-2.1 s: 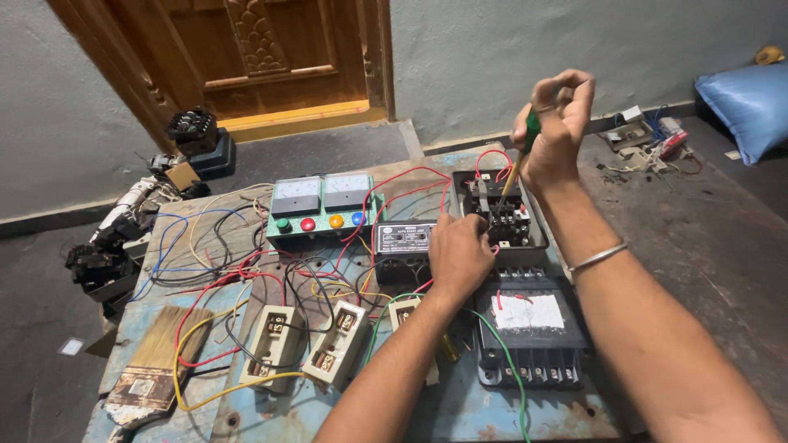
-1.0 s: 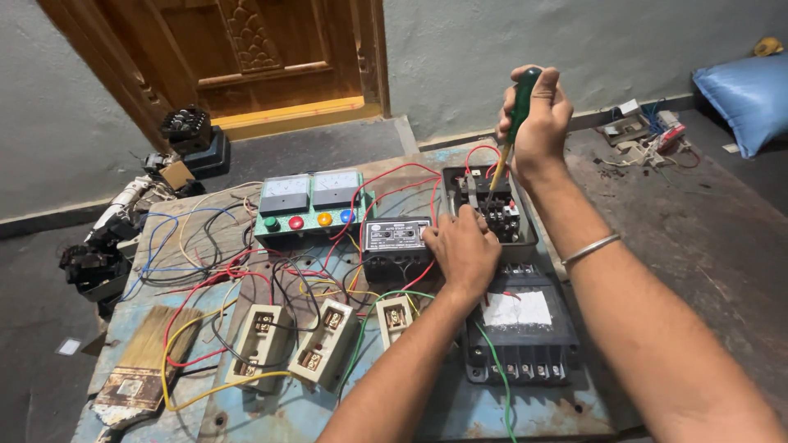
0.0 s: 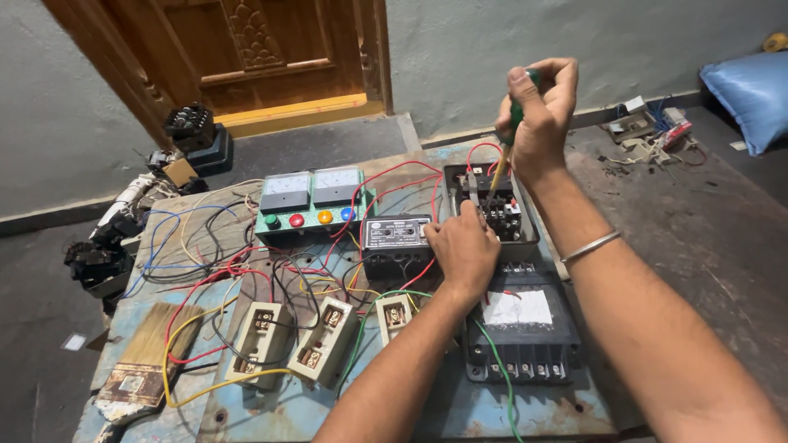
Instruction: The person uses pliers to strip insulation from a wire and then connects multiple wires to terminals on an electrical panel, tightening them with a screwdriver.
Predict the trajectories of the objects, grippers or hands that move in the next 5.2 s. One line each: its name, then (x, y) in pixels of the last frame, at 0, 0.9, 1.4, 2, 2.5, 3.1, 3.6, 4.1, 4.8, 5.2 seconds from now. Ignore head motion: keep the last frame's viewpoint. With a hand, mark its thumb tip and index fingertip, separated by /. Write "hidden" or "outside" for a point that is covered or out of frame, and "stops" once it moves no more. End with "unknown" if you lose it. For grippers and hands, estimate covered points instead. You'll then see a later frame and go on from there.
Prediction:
green-handled screwdriver with yellow shaft: (507, 146) (501, 149) (496, 150) (511, 151) (511, 154) (508, 140) (532, 152) (505, 138) (508, 152) (497, 157)
left hand: (485, 228)/(479, 220) (487, 224)/(483, 219) (486, 223)/(480, 219) (485, 221)/(480, 219) (489, 221)/(481, 218) (492, 218)/(485, 216) (491, 218)/(484, 214) (489, 219)/(483, 218) (520, 179)/(512, 172) (502, 168)/(506, 169)
right hand: (523, 71)/(532, 72) (544, 55)/(502, 71) (513, 66)/(490, 72) (500, 68)/(504, 75) (508, 91)/(525, 102) (525, 51)/(511, 80) (574, 63)/(557, 92) (502, 65)/(515, 94) (506, 98)/(517, 115) (493, 36)/(495, 87)

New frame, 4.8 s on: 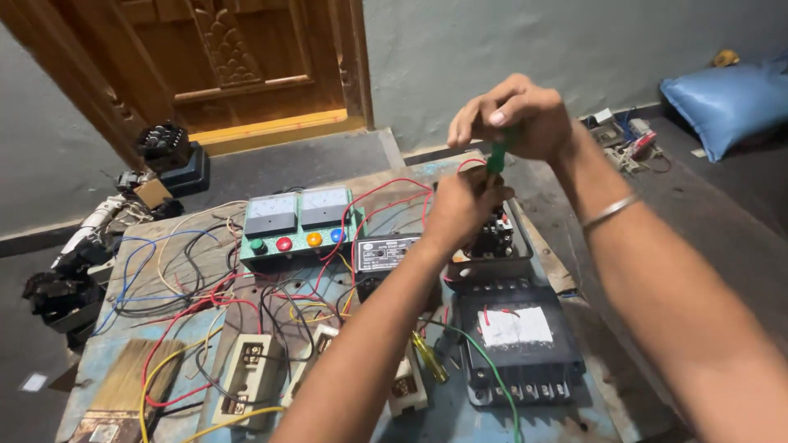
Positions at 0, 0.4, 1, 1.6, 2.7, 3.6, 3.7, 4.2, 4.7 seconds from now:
green-handled screwdriver with yellow shaft: (495, 170) (483, 174) (493, 171) hidden (506, 162) (656, 256) (671, 265) hidden hidden
left hand: (507, 195)/(498, 188) (489, 184)/(492, 184) (493, 180)/(496, 177) (491, 191)/(499, 182) (472, 266)/(465, 257) (443, 271)/(450, 261) (439, 266)/(448, 260) (447, 267)/(443, 263) (444, 275)/(441, 270)
right hand: (491, 118)/(502, 134) (474, 54)/(478, 105) (515, 39)/(500, 93) (492, 59)/(489, 109) (518, 70)/(542, 112) (571, 229)/(566, 225) (580, 266)/(564, 257) (551, 285)/(540, 272) (553, 277)/(546, 273)

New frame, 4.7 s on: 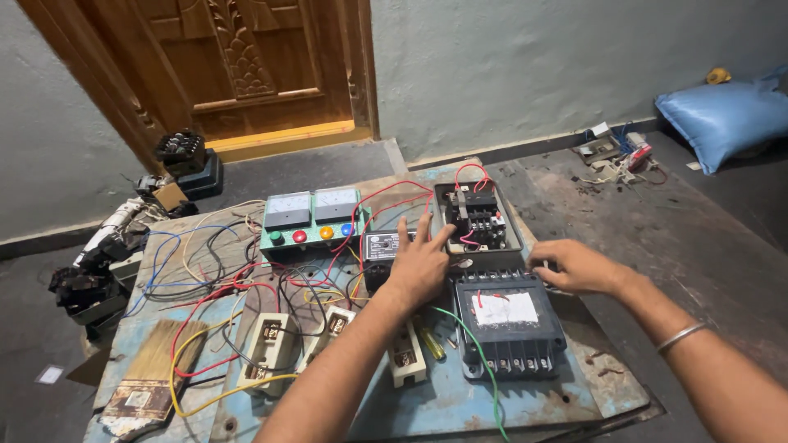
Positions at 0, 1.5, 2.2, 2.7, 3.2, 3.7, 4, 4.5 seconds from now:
green-handled screwdriver with yellow shaft: hidden (578, 280) hidden hidden (553, 250) (567, 255) (542, 228) hidden
short red wire: (464, 240) (464, 240) (445, 256) (429, 245) (425, 249) (419, 255) (429, 257) (459, 175)
left hand: (439, 269)/(437, 265) (455, 256)/(459, 234) (437, 249)/(429, 241) (453, 258)/(444, 262) (443, 262)/(436, 266) (432, 263)/(427, 268) (438, 271)/(433, 267) (480, 196)/(478, 198)
right hand: (538, 272)/(531, 269) (493, 293)/(488, 272) (488, 254)/(487, 244) (470, 246)/(481, 241) (443, 248)/(476, 232) (463, 256)/(494, 228) (472, 241)/(485, 221) (472, 247)/(467, 237)

